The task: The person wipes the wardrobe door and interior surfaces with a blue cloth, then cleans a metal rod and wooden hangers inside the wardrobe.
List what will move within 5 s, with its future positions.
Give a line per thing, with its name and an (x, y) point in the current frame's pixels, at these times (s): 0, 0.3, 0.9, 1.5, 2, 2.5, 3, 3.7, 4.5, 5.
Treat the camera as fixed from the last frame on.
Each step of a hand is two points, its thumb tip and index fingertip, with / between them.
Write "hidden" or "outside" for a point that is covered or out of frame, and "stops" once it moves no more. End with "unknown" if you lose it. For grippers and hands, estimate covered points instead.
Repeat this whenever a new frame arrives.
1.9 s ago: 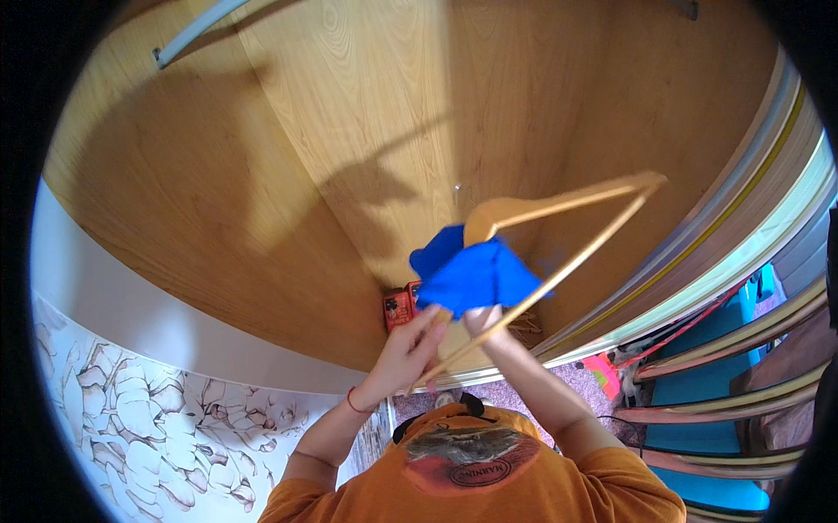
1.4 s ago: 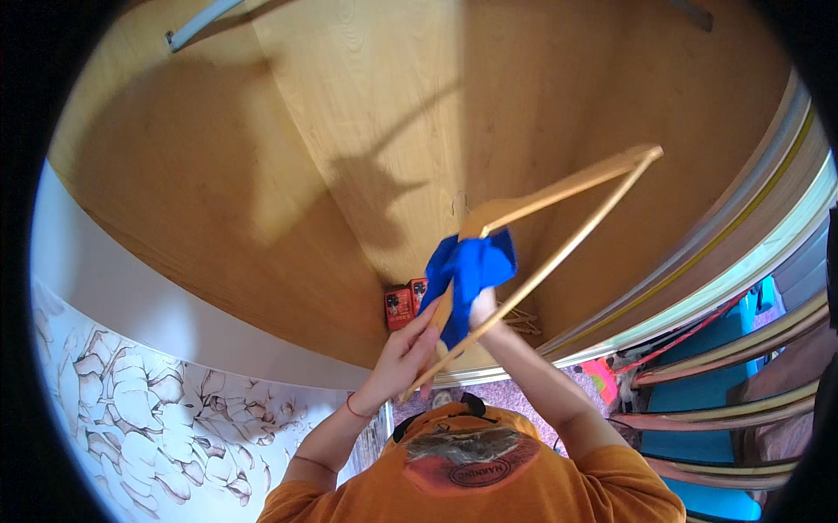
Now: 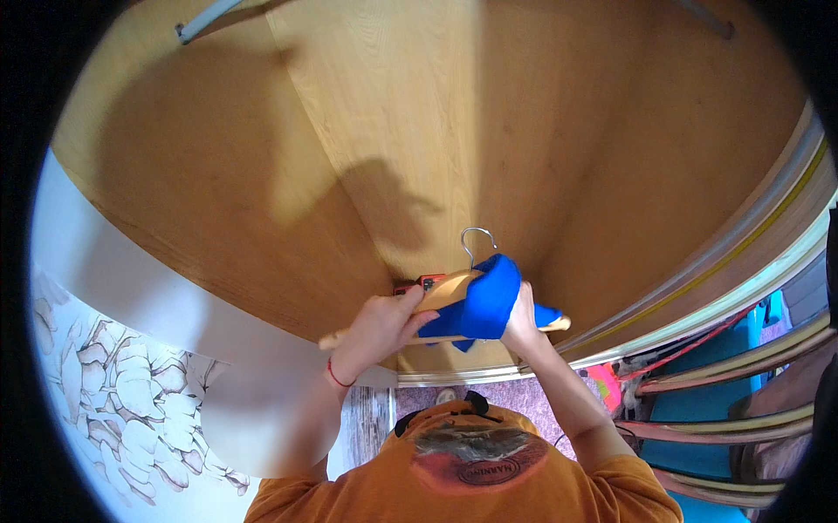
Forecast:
blue cloth: (484, 301) (489, 287) (498, 285) (520, 274) (555, 265) (543, 266) (565, 268) (567, 261) (490, 349) (503, 283)
wooden hanger: (452, 290) (464, 319) (440, 287) (419, 310) (387, 318) (409, 357) (406, 309) (420, 270) (363, 234) (353, 236)
left hand: (435, 318)/(419, 304) (466, 339)/(452, 327) (427, 324)/(420, 319) (404, 335)/(387, 336) (374, 342)/(367, 333) (385, 362)/(371, 349) (392, 344)/(393, 340) (407, 314)/(414, 319) (348, 238)/(388, 217) (333, 234)/(349, 223)
right hand: (469, 304)/(479, 292) (464, 292)/(474, 282) (485, 287)/(493, 275) (502, 278)/(520, 259) (553, 255)/(563, 240) (555, 242)/(557, 239) (595, 241)/(580, 236) (602, 236)/(579, 228) (482, 300)/(464, 312) (500, 315)/(500, 298)

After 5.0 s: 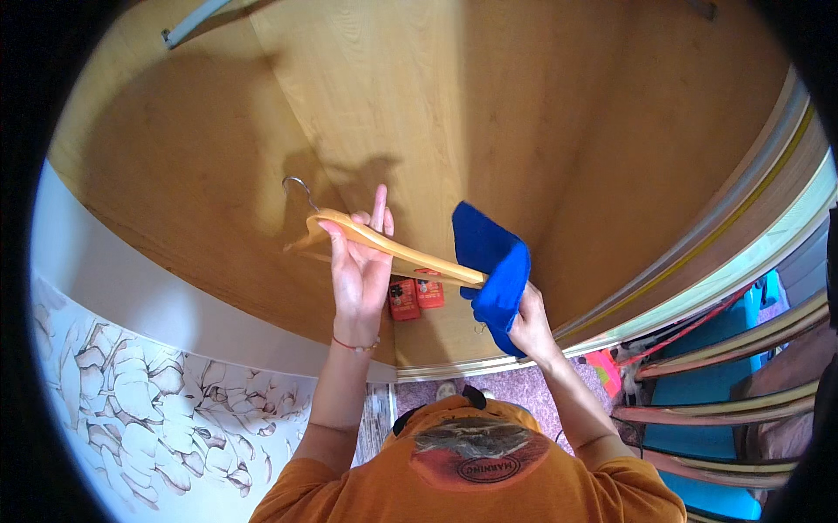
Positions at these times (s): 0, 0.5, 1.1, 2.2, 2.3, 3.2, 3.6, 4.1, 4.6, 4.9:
blue cloth: (495, 268) (482, 284) (475, 271) (501, 269) (513, 270) (467, 284) (446, 318) (458, 295) (474, 253) (513, 246)
wooden hanger: (343, 226) (399, 241) (439, 255) (437, 281) (427, 271) (417, 254) (385, 257) (414, 259) (417, 272) (399, 290)
left hand: (323, 225)/(338, 213) (390, 243)/(450, 233) (421, 258)/(437, 246) (419, 256)/(442, 256) (395, 248)/(420, 244) (391, 232)/(408, 222) (360, 214)/(397, 201) (375, 282)/(392, 241) (414, 289)/(413, 268) (382, 306)/(379, 286)
right hand: (493, 300)/(493, 283) (470, 305)/(477, 296) (472, 262)/(470, 264) (548, 243)/(523, 238) (579, 240)/(550, 229) (442, 290)/(441, 282) (411, 318)/(414, 292) (419, 306)/(419, 298) (447, 235)/(444, 236) (513, 199)/(508, 204)

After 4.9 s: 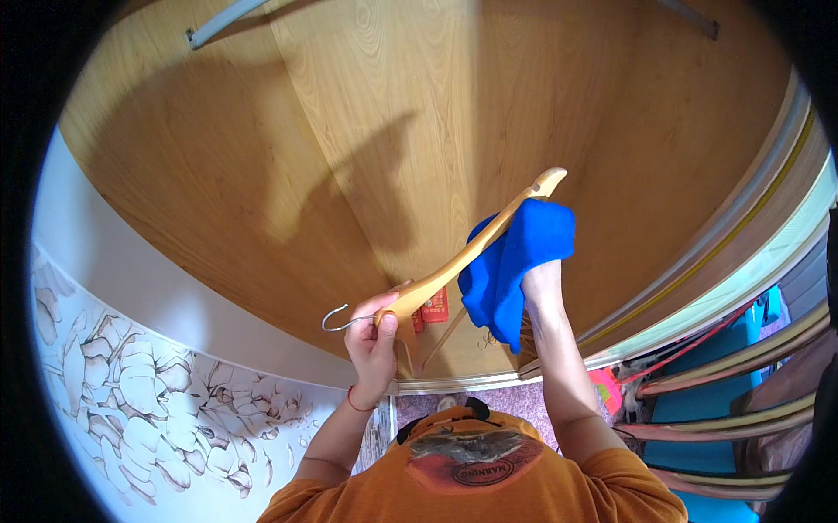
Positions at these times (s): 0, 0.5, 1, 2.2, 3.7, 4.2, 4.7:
blue cloth: (519, 261) (586, 239) (539, 235) (552, 220) (494, 266) (473, 330) (502, 379)
wooden hanger: (412, 301) (365, 274) (401, 267) (443, 203) (223, 93) stops
left hand: (392, 317)/(390, 297) (329, 279)/(338, 261) (372, 252)/(387, 243) (448, 311)/(447, 265) (203, 153)/(176, 135) (475, 371)/(470, 360) (502, 402)/(493, 404)
right hand: (519, 216)/(515, 221) (617, 194)/(589, 188) (562, 207)/(546, 198) (570, 187)/(568, 191) (508, 220)/(493, 246) (486, 347)/(473, 345) (509, 370)/(501, 371)

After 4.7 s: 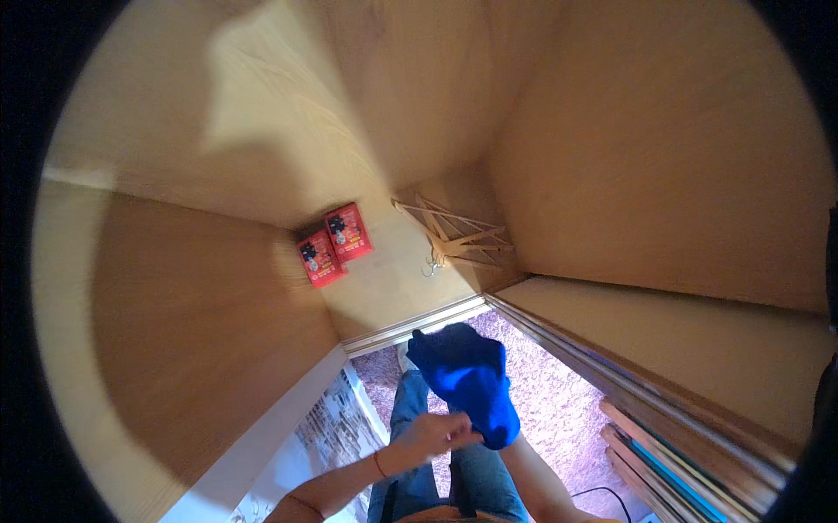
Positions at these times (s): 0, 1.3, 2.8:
blue cloth: (467, 379) (487, 376) (457, 458)
wooden hanger: (443, 242) (424, 238) outside
left hand: (476, 437)/(463, 434) (402, 256)/(402, 259) outside
right hand: (476, 366)/(463, 365) (494, 361)/(484, 363) (406, 452)/(357, 396)

